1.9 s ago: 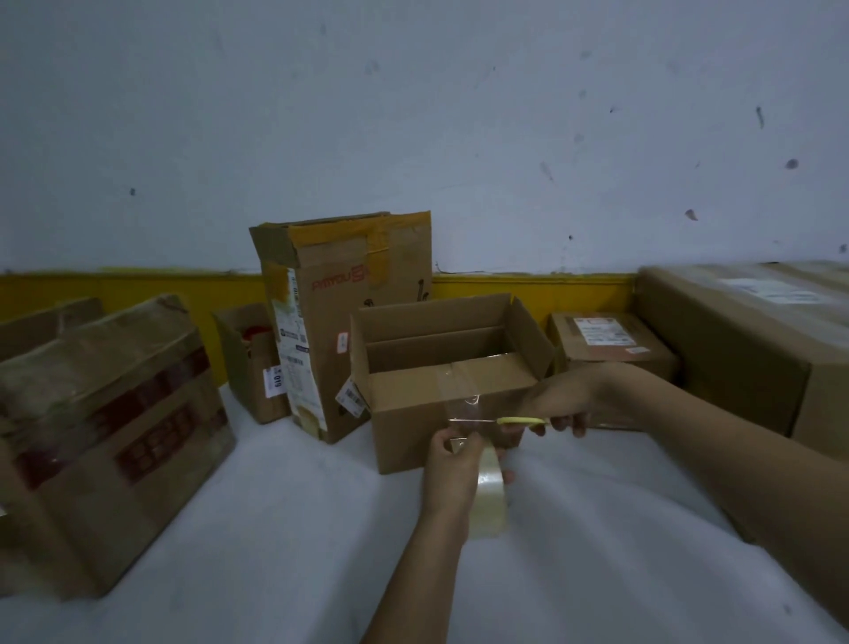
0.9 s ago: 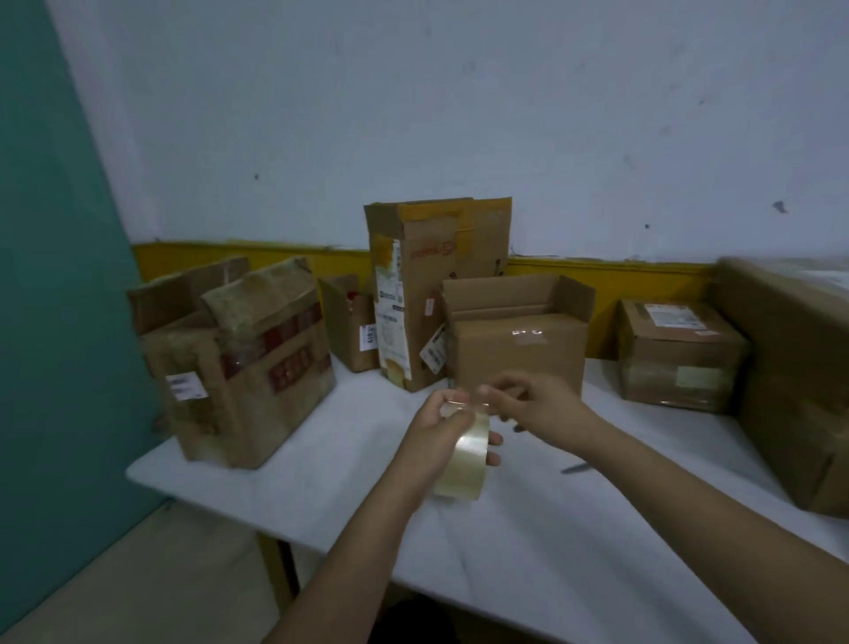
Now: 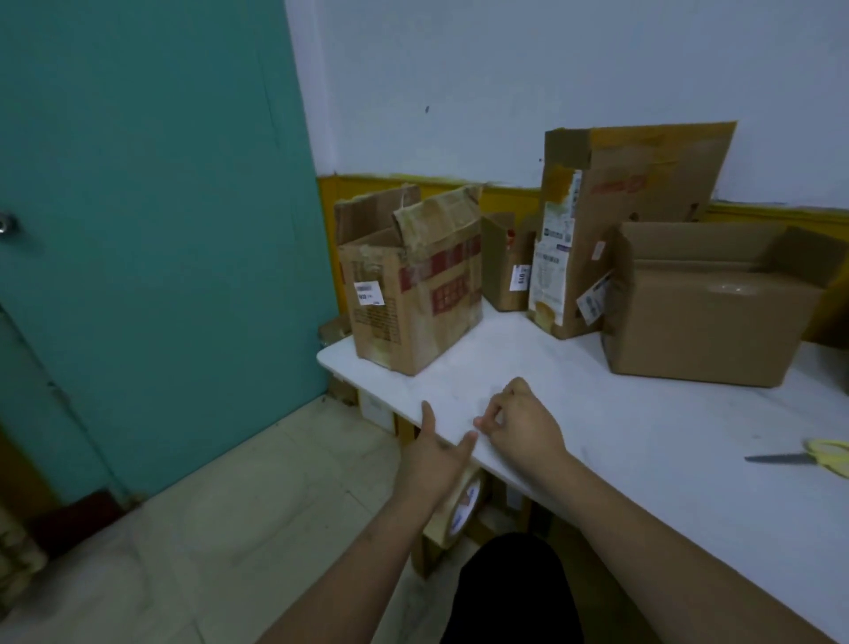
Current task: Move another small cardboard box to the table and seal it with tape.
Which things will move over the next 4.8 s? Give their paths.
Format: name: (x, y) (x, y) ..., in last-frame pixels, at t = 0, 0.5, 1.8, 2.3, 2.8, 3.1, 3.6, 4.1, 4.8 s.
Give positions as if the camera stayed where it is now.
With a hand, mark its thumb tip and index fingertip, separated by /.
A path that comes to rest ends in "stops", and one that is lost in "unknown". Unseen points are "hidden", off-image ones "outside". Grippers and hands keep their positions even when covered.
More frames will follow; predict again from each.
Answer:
small plain cardboard box: (712, 308) (712, 308) (717, 320) (731, 325) (734, 323) (738, 327) (725, 336) (705, 343) (665, 369)
roll of clear packing tape: (455, 507) (500, 478) stops
left hand: (473, 426)/(422, 397) (595, 312)/(573, 319) (717, 393)/(738, 333) (714, 389)/(723, 386) (657, 367)/(662, 304) (687, 350)/(676, 352) (692, 298)/(643, 236) (648, 270)/(623, 292) (650, 273)/(640, 279)
right hand: (475, 414)/(491, 424) (669, 329)/(666, 344) outside (820, 295)/outside (773, 307)/outside (816, 272)/outside (824, 290)/(802, 290) (801, 291)/(823, 282) (720, 346)/(673, 317)

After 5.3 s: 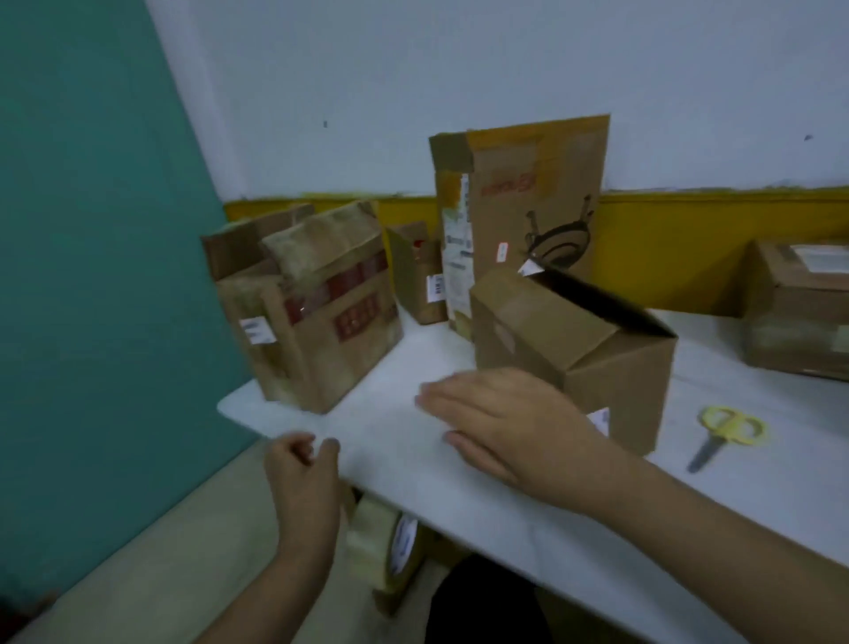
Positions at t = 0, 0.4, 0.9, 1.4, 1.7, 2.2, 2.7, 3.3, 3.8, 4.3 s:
small plain cardboard box: (577, 359) (577, 359) (577, 359) (577, 359) (577, 359) (577, 359) (577, 359) (577, 359) (563, 374) (576, 380)
roll of clear packing tape: (383, 544) (341, 591) (253, 534) (531, 213) (557, 256) (568, 245) (568, 258) (573, 265) (588, 265) (582, 269)
left hand: (334, 438)/(323, 444) (381, 503)/(381, 504) (360, 432)/(369, 428) (513, 206)/(561, 173) (532, 251)/(586, 227) (539, 231)/(564, 216) (544, 250)/(556, 230) (554, 257)/(536, 281) (582, 269)/(569, 283) (541, 266)/(535, 284)
right hand: (450, 425)/(425, 386) (364, 472)/(344, 460) (361, 418)/(373, 422) (625, 237)/(625, 252) (608, 303)/(606, 312) (608, 318)/(600, 323) (650, 331)/(646, 336) (589, 404)/(634, 411) (644, 360)/(622, 330) (621, 376)/(675, 304)

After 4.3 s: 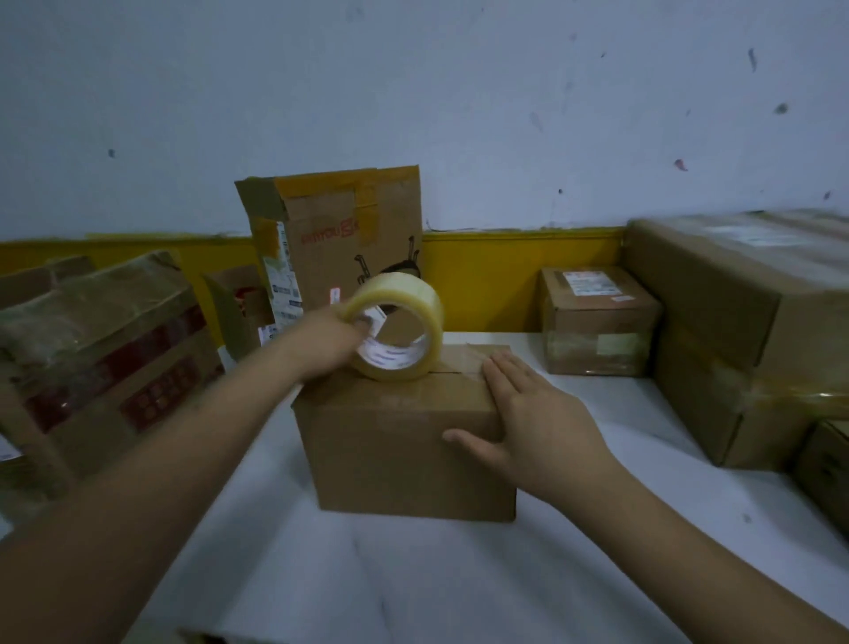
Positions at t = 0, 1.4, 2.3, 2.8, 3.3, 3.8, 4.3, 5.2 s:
small plain cardboard box: (407, 432) (437, 412) (433, 378) (434, 359) stops
roll of clear packing tape: (393, 327) (290, 412) (370, 464) (415, 449) (424, 448) (423, 450) (421, 453) (260, 526)
yellow-handled scissors: (528, 446) (528, 446) (528, 446) (535, 421) (561, 419) (504, 399) (468, 393) hidden
left hand: (367, 316)/(365, 333) (268, 388)/(312, 329) (380, 406)/(378, 421) (423, 397)/(438, 416) (431, 392)/(429, 402) (429, 392)/(422, 398) (428, 396)/(432, 403) (271, 477)/(279, 455)
right hand: (443, 423)/(482, 343) (428, 367)/(454, 330) (378, 371)/(381, 326) (556, 420)/(533, 411) (577, 414)/(586, 418) (489, 400)/(515, 425) (461, 404)/(483, 417) (259, 448)/(285, 456)

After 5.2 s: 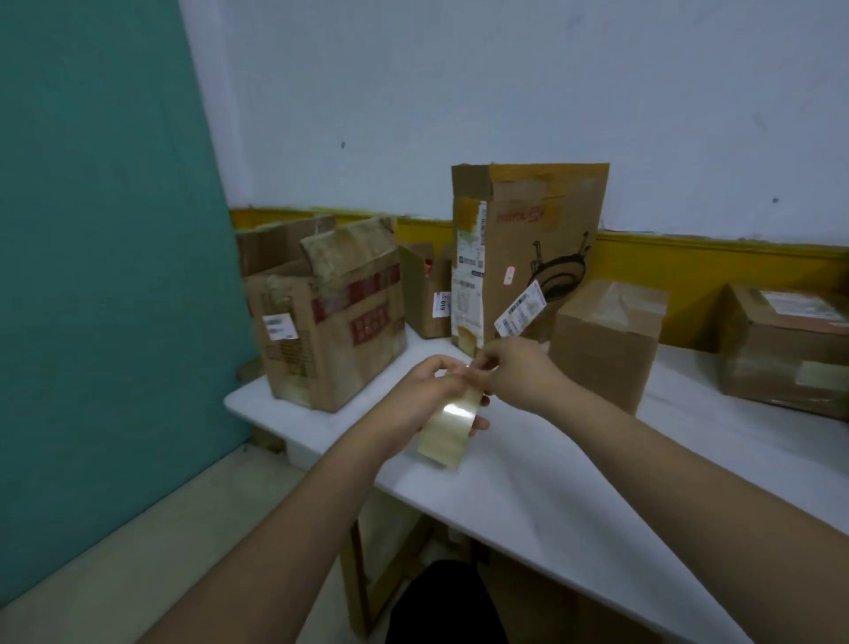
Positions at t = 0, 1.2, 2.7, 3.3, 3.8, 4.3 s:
small plain cardboard box: (608, 343) (608, 343) (640, 323) (650, 324) (643, 334) (625, 356)
roll of clear packing tape: (450, 426) (372, 526) stops
left hand: (463, 392)/(468, 379) (414, 400)/(381, 390) (618, 334)/(595, 307) (625, 328)/(568, 309) (595, 308)/(608, 329) (362, 429)/(359, 417)
right hand: (457, 368)/(471, 382) (465, 392)/(480, 392) (644, 309)/(690, 280) (693, 310)/(692, 294) (684, 295)/(694, 274) (432, 375)/(411, 374)

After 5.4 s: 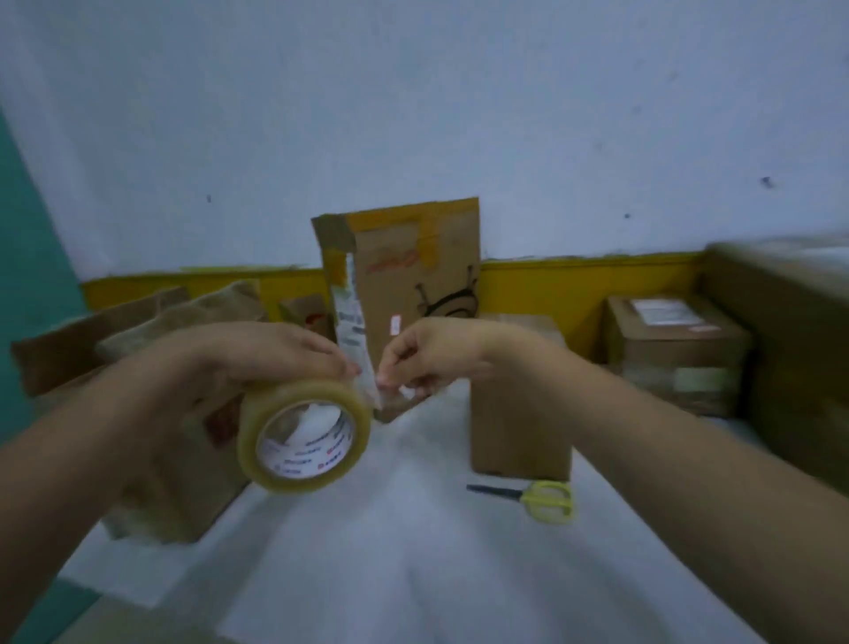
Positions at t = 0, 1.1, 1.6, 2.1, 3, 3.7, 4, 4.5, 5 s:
small plain cardboard box: (520, 405) (520, 405) (534, 387) (554, 399) (567, 401) (539, 388) (552, 402) (561, 398) (558, 397)
roll of clear packing tape: (304, 433) (445, 368) (450, 367) (520, 307) (469, 371) (482, 306) (536, 302) (470, 329) (464, 372)
left hand: (366, 369)/(363, 375) (483, 333)/(444, 356) (482, 331)/(457, 353) (511, 314)/(504, 312) (450, 354)/(461, 337) (487, 316)/(488, 326) (511, 306)/(510, 323) (440, 316)/(446, 315) (437, 368)/(436, 351)
right hand: (379, 380)/(386, 391) (564, 340)/(565, 358) (536, 323)/(561, 343) (588, 360)/(579, 385) (595, 332)/(608, 356) (569, 361)/(569, 387) (565, 327)/(555, 347) (593, 351)/(594, 357) (580, 332)/(589, 350)

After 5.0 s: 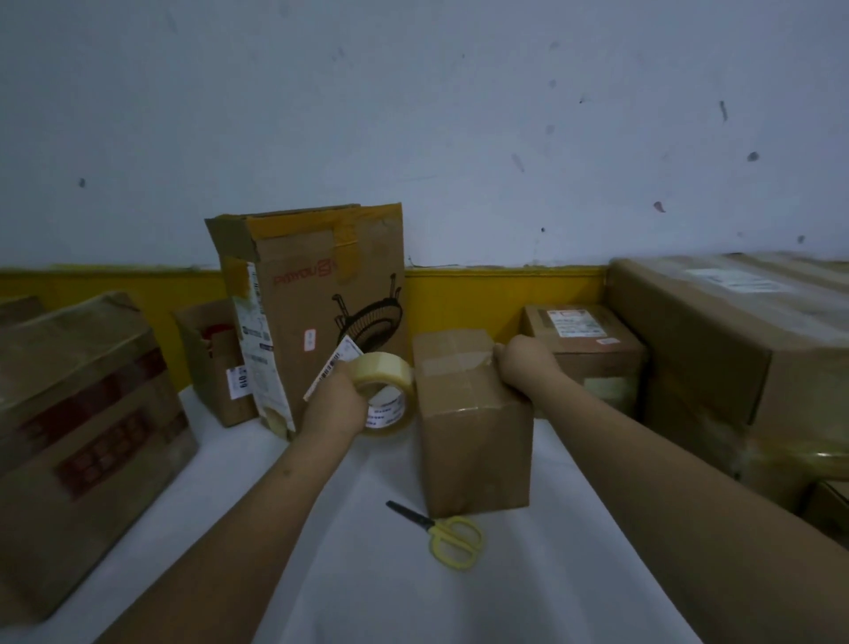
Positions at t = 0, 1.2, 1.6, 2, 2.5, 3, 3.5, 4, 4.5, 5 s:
small plain cardboard box: (472, 420) (483, 433) (475, 431) (470, 428) (486, 418) (513, 422) (505, 415) (460, 400) (515, 394) (515, 394)
roll of clear packing tape: (379, 394) (431, 349) (388, 365) (371, 429) (385, 396) (476, 327) (421, 398) (401, 440) (456, 443) (457, 435)
yellow-handled scissors: (439, 531) (439, 531) (439, 531) (439, 531) (439, 531) (439, 531) (439, 531) (439, 531) (438, 535) (506, 501)
left hand: (351, 391)/(350, 370) (409, 341)/(414, 336) (370, 349)/(377, 330) (344, 411)/(357, 392) (377, 392)/(377, 381) (463, 329)/(453, 313) (401, 386)/(409, 376) (424, 386)/(417, 407) (475, 399)/(475, 418) (480, 392)/(477, 407)
right hand: (495, 350)/(504, 367) (517, 357)/(527, 385) (505, 361)/(522, 396) (516, 370)/(515, 380) (502, 359)/(517, 389) (506, 324)/(515, 349) (526, 343)/(541, 366) (451, 379)/(461, 384) (469, 538)/(479, 537) (517, 507)/(507, 496)

